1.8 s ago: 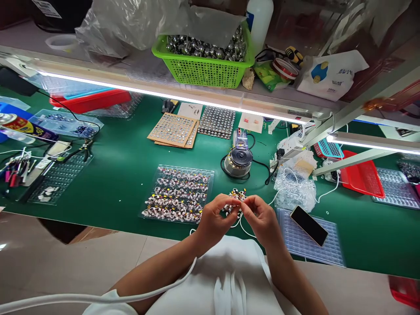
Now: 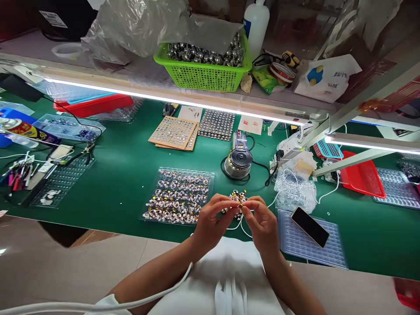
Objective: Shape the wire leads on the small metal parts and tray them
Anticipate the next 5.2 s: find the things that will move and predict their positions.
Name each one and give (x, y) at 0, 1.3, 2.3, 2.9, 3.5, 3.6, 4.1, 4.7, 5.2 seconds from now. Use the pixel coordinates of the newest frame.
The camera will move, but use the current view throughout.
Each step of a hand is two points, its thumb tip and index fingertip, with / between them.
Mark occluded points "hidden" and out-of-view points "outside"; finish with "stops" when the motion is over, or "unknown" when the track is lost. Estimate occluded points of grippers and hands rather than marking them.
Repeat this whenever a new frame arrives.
small metal part with wire leads: (240, 206) (227, 214) (176, 200) (191, 196) (198, 192) (189, 191) (201, 191) hidden hidden
small metal part with wire leads: hidden hidden (239, 172) (239, 192) (229, 197) (226, 196) (228, 195) (231, 203) (232, 206)
left hand: (237, 210)/(240, 207) (227, 212)/(220, 216) (179, 198)/(177, 204) (190, 194)/(190, 201) (197, 186)/(198, 191) (190, 185)/(190, 189) (201, 188)/(204, 192) (228, 205)/(229, 208) (232, 209)/(231, 218)
right hand: (245, 208)/(243, 207) (228, 218)/(226, 217) (240, 171)/(239, 172) (242, 189)/(240, 189) (231, 203)/(229, 195) (229, 202)/(227, 195) (228, 202)/(228, 194) (235, 211)/(234, 198) (235, 213)/(234, 200)

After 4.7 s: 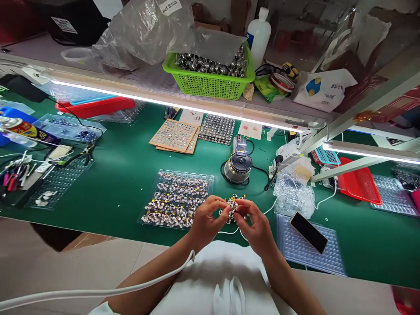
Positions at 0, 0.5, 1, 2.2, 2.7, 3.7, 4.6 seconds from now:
small metal part with wire leads: (232, 207) (234, 210) (234, 209) (241, 210) (240, 209) (234, 207) (236, 211)
left hand: (230, 209)/(231, 212) (233, 213)/(233, 222) (234, 212)/(235, 211) (238, 213)/(241, 209) (238, 213)/(241, 210) (236, 212)/(229, 207) (234, 213)/(232, 210)
right hand: (236, 215)/(235, 202) (237, 218)/(235, 205) (236, 214)/(236, 204) (243, 212)/(243, 216) (242, 210)/(242, 214) (237, 216)/(238, 209) (240, 212)/(237, 213)

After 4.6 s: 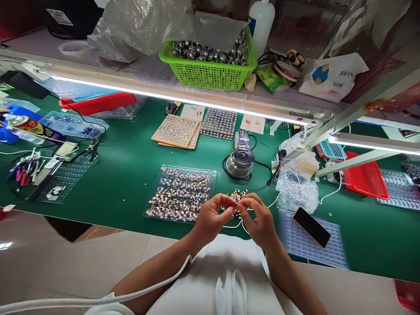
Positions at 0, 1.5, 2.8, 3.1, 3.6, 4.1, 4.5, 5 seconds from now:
small metal part with wire leads: (237, 205) (239, 202) (234, 212) (234, 211) (233, 209) (220, 207) (198, 182) hidden
small metal part with wire leads: hidden hidden hidden hidden hidden hidden (239, 196) (234, 169)
left hand: (236, 207)/(234, 204) (235, 209)/(237, 199) (234, 214)/(231, 214) (230, 208)/(230, 211) (232, 209)/(231, 210) (221, 209)/(217, 206) (201, 183)/(199, 182) (201, 179)/(199, 182)
right hand: (242, 206)/(239, 207) (243, 204)/(241, 205) (238, 214)/(238, 214) (240, 212)/(240, 210) (237, 214)/(235, 213) (232, 214)/(233, 219) (239, 197)/(237, 199) (234, 165)/(233, 166)

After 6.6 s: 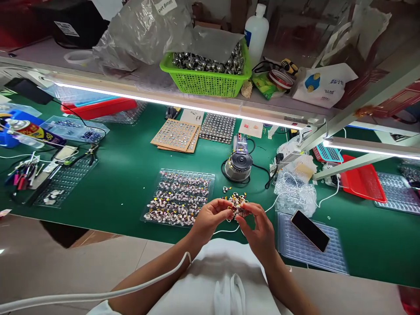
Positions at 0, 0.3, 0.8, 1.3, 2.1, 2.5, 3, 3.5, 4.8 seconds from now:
small metal part with wire leads: (236, 211) (235, 211) (237, 206) (236, 202) (235, 204) (238, 210) (237, 209) (239, 207) (233, 202)
left hand: (234, 210)/(232, 206) (234, 214)/(236, 214) (231, 208)/(229, 207) (233, 210)/(236, 208) (229, 209)/(234, 206) (237, 209)/(237, 206) (236, 209)/(238, 206) (235, 209)/(240, 206) (230, 205)/(235, 203)
right hand: (240, 218)/(243, 208) (239, 216)/(238, 207) (243, 210)/(241, 200) (238, 211)/(238, 201) (239, 211)/(239, 205) (241, 215)/(239, 218) (240, 212)/(239, 216) (240, 210)/(240, 213) (234, 202)/(234, 203)

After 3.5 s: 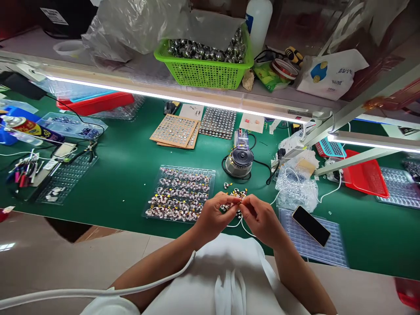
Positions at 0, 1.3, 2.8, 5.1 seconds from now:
right hand: (242, 207)/(242, 210) (235, 199)/(236, 200) (243, 204)/(242, 204) (232, 173)/(232, 175)

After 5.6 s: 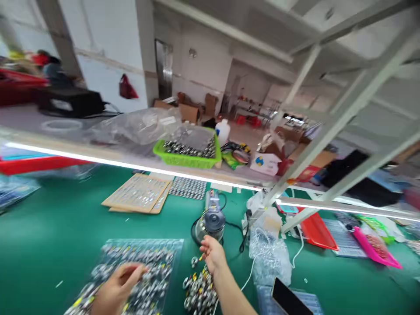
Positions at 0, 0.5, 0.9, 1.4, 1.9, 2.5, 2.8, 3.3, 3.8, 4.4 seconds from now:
small metal part with wire leads: (203, 241) (200, 231) (194, 271) (214, 292) (215, 294) (213, 294) (212, 292) (213, 291) (211, 289) (205, 282)
right hand: (205, 240)/(204, 239) (202, 228)/(200, 229) (196, 268)/(197, 267) (216, 299)/(217, 307) (218, 300)/(218, 310) (215, 300)/(219, 310) (215, 297)/(218, 308) (216, 295)/(220, 306) (213, 293)/(217, 304) (208, 286)/(211, 276)

